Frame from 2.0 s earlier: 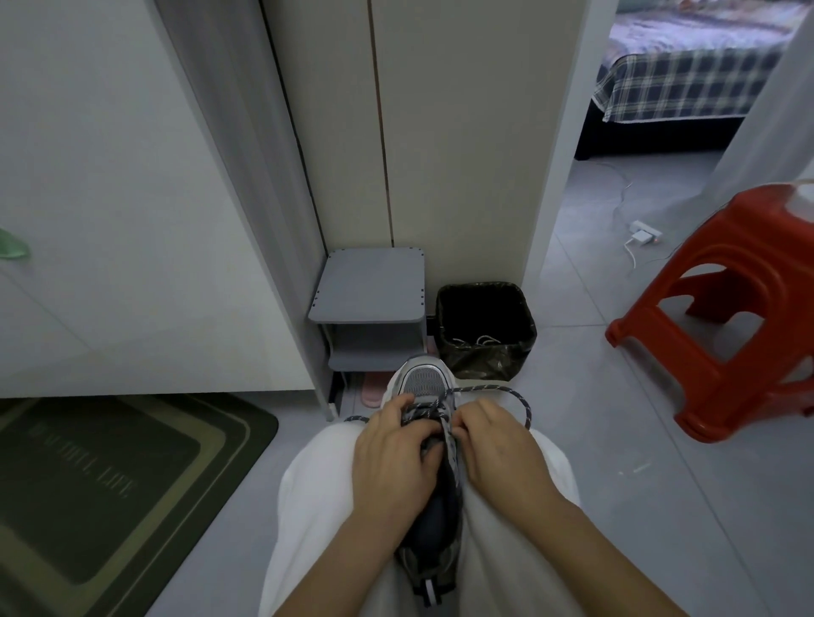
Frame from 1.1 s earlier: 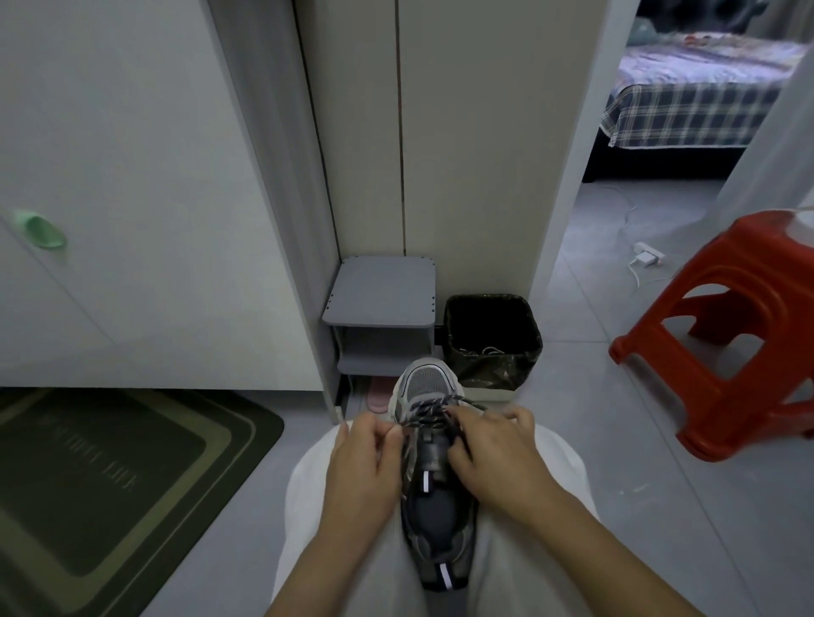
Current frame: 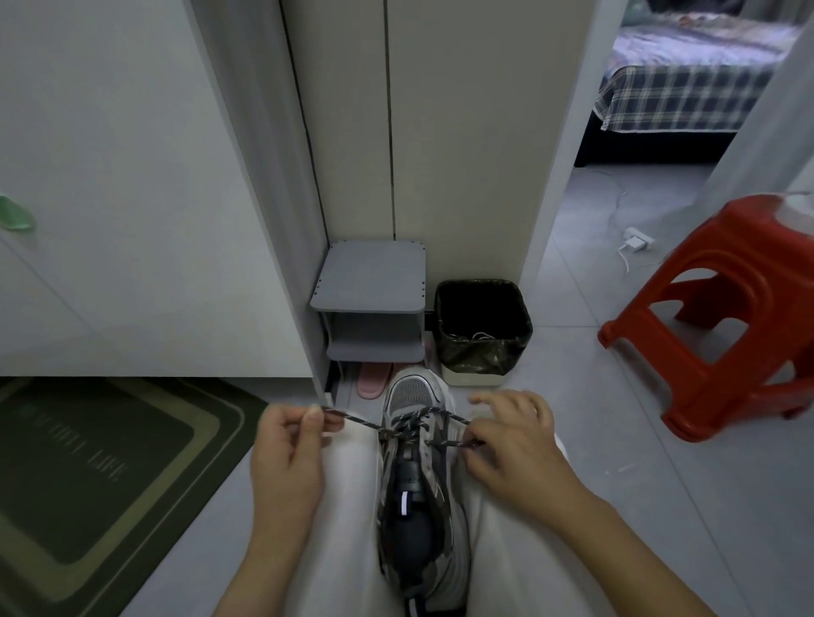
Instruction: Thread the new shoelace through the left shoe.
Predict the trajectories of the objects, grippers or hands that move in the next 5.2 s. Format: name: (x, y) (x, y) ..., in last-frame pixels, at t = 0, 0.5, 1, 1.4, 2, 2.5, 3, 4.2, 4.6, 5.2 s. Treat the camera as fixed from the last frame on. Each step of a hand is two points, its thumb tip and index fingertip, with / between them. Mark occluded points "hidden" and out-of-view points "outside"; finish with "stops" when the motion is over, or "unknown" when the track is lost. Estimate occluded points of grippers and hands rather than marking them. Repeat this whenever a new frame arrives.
gray and white sneaker: (417, 490) (411, 489) (421, 483) (425, 448) (420, 446) (420, 447) (434, 450) (417, 445) stops
dark patterned shoelace: (407, 426) (395, 426) (399, 434) (410, 397) (408, 396) (408, 392) (429, 380) (416, 392) (420, 387) (380, 343)
left hand: (312, 407)/(320, 414) (258, 410)/(267, 415) (238, 435)/(246, 435) (250, 429)/(262, 433) (255, 435)/(266, 436) (272, 421)/(276, 420) (434, 400)/(427, 394) (378, 378)/(381, 376) (398, 399)/(396, 394) (350, 347)/(357, 346)
right hand: (463, 451)/(466, 452) (431, 460)/(454, 427) (456, 466)/(448, 470) (470, 426)/(459, 437) (451, 418)/(449, 433) (453, 382)/(471, 406) (451, 390)/(463, 409) (431, 394)/(437, 400) (433, 372)/(443, 373) (411, 338)/(418, 346)

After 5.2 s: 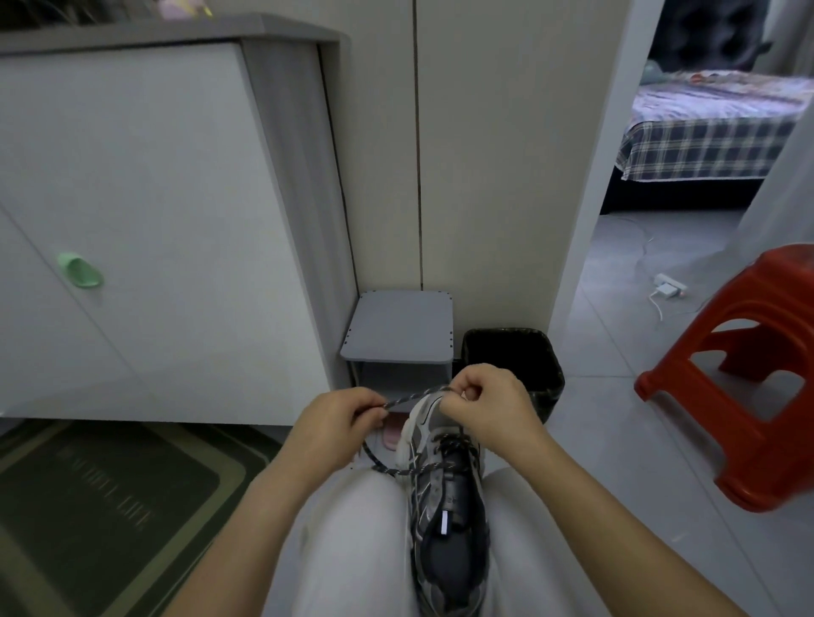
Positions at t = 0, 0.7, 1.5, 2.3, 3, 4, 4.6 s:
dark patterned shoelace: (413, 399) (402, 407) (436, 443) (443, 446) (454, 455) (445, 456) (424, 458)
left hand: (383, 403)/(389, 401) (398, 434)/(401, 431) (437, 459)/(425, 466) (462, 461)/(440, 455) (439, 489)/(435, 448) (425, 487)/(419, 492) (421, 492)/(420, 476)
right hand: (445, 396)/(452, 404) (422, 386)/(420, 380) (442, 458)/(432, 449) (457, 466)/(456, 474) (509, 460)/(521, 475) (496, 463)/(500, 471) (424, 453)/(431, 440)

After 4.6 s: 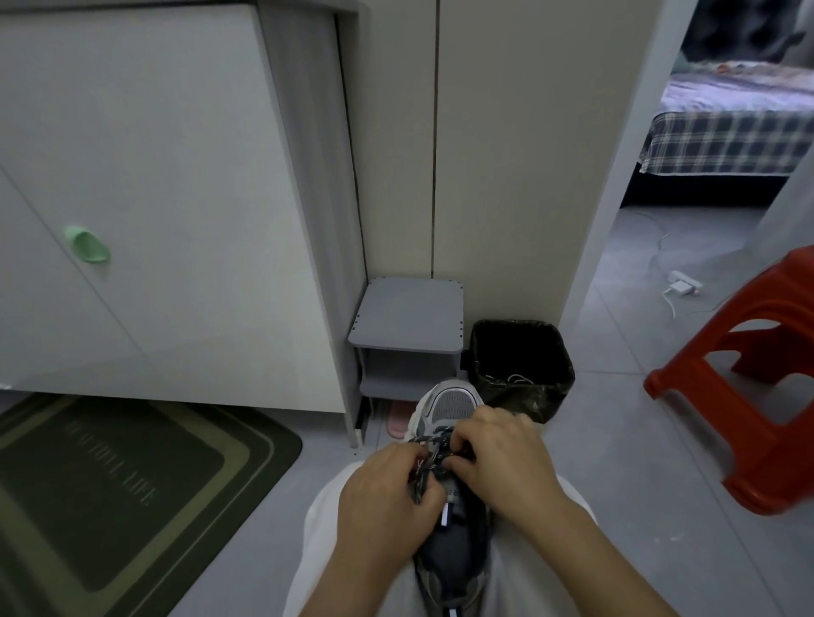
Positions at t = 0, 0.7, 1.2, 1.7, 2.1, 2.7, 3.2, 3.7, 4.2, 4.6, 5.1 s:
gray and white sneaker: (454, 499) (456, 507) (453, 506) (451, 505) (451, 506) (450, 502) (458, 510) (466, 511) (452, 506) stops
dark patterned shoelace: (435, 449) (457, 451) (456, 451) (455, 450) (475, 440) (488, 439) (462, 450) (467, 440) (455, 442) (446, 448) (450, 448)
left hand: (431, 483)/(430, 467) (432, 476)/(436, 444) (435, 477)/(424, 468) (411, 450)/(377, 479) (443, 433)/(444, 439) (535, 512)/(552, 530) (469, 474)/(463, 482) (468, 480)/(475, 468) (445, 469)/(444, 471) (341, 457)/(342, 461) (354, 447)/(339, 425)
right hand: (436, 444)/(442, 431) (508, 445)/(511, 450) (534, 446)/(540, 464) (530, 448)/(560, 485) (525, 384)/(513, 402) (576, 423)/(542, 416) (496, 485)/(484, 478) (489, 475)/(491, 479) (450, 491)/(469, 470) (460, 482)/(481, 425) (481, 442)/(490, 423)

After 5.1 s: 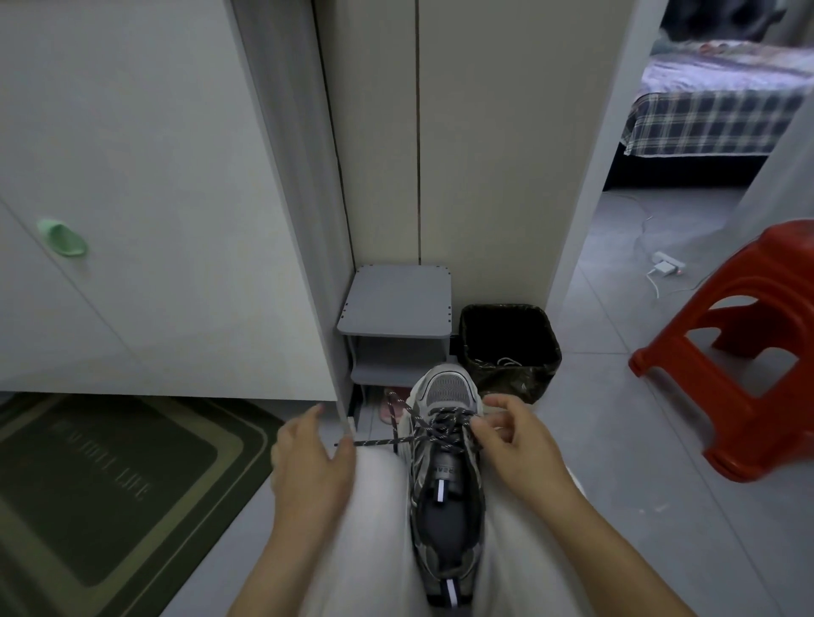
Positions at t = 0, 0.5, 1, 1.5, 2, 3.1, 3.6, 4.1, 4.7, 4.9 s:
dark patterned shoelace: (439, 427) (449, 424) (437, 428) (413, 414) (430, 428) (406, 420) (432, 419) (438, 423) stops
left hand: (344, 431)/(329, 410) (446, 440)/(445, 445) (391, 452)/(389, 462) (413, 395)/(406, 417) (416, 417)/(412, 414) (414, 427)/(416, 429) (416, 423)/(422, 434) (422, 429)/(417, 430) (433, 435)/(423, 433) (430, 434)/(421, 438)
right hand: (468, 421)/(477, 402) (446, 454)/(485, 457) (456, 458)/(472, 454) (407, 408)/(406, 403) (443, 411)/(446, 419) (367, 396)/(359, 379) (435, 448)/(427, 432) (434, 456)/(424, 441) (433, 459)/(426, 444) (431, 455)/(429, 449)

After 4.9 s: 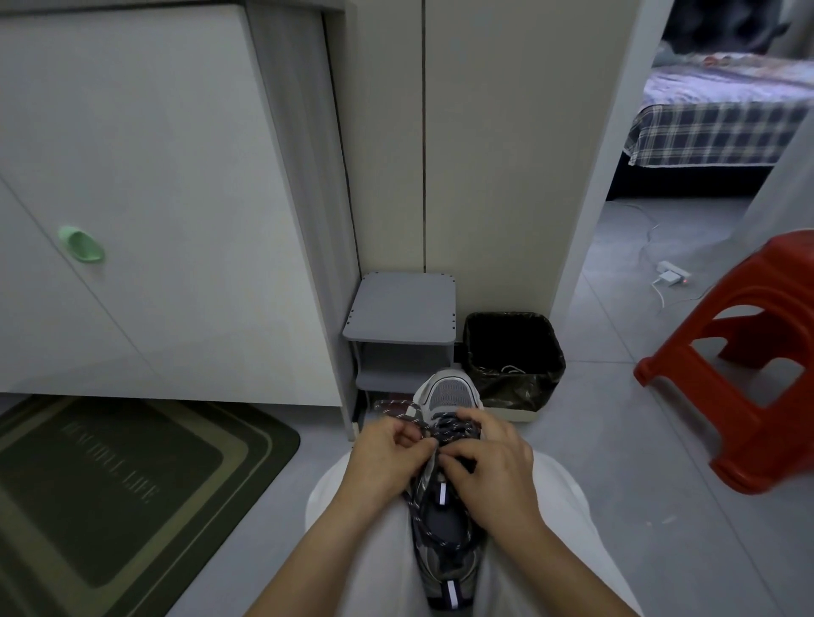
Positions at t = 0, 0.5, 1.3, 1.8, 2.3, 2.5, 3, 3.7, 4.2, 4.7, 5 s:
left hand: (433, 439)/(425, 442) (380, 415)/(384, 406) (416, 415)/(408, 436) (420, 425)/(413, 443) (424, 427)/(423, 437) (423, 430)/(424, 435) (430, 438)/(428, 447) (406, 457)/(405, 446) (448, 465)/(453, 455) (459, 464)/(464, 444) (456, 474)/(438, 456)
right hand: (435, 458)/(432, 452) (476, 466)/(483, 476) (438, 435)/(447, 426) (465, 448)/(469, 451) (506, 451)/(500, 451) (448, 432)/(474, 444) (496, 425)/(517, 460) (533, 451)/(556, 480) (536, 438)/(538, 463) (477, 456)/(488, 455) (478, 448)/(479, 453)

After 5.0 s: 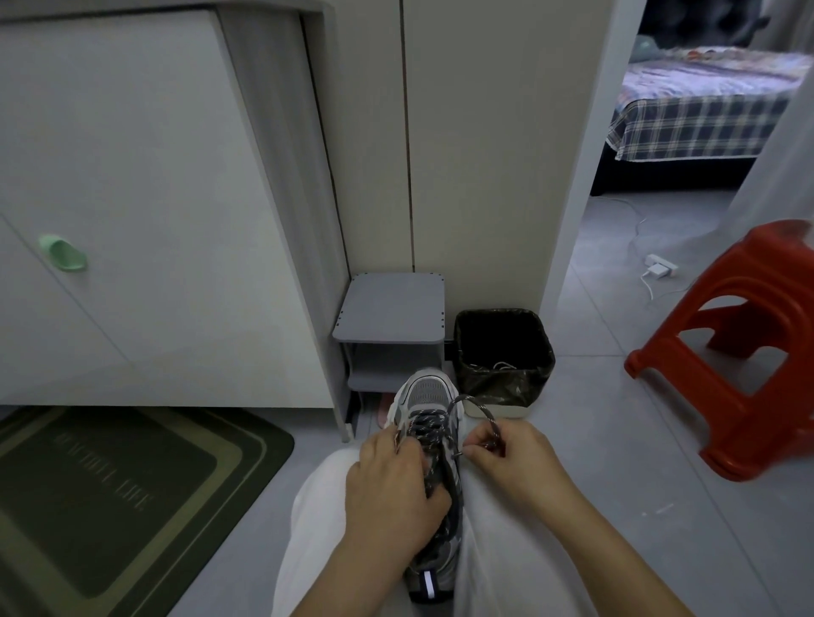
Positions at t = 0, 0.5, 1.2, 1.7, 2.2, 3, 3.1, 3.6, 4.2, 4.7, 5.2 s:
dark patterned shoelace: (435, 426) (425, 430) (435, 426) (429, 432) (423, 442) (428, 441) (428, 441) (386, 423) (407, 422) (415, 428) (422, 429)
left hand: (441, 471)/(424, 454) (338, 434)/(333, 450) (443, 466)/(443, 459) (400, 471)/(399, 457) (356, 469)/(346, 466) (426, 482)/(415, 487) (406, 455)/(399, 462) (357, 433)/(358, 435) (378, 435)/(376, 437) (398, 443)/(392, 441) (420, 466)/(408, 439)
right hand: (463, 445)/(464, 450) (452, 450)/(451, 451) (453, 456)/(454, 456) (446, 462)/(455, 454) (453, 468)/(461, 461) (451, 471)/(450, 451) (448, 461)/(451, 447) (399, 410)/(404, 417) (421, 435)/(436, 429) (412, 469)/(411, 461) (412, 461)/(412, 454)

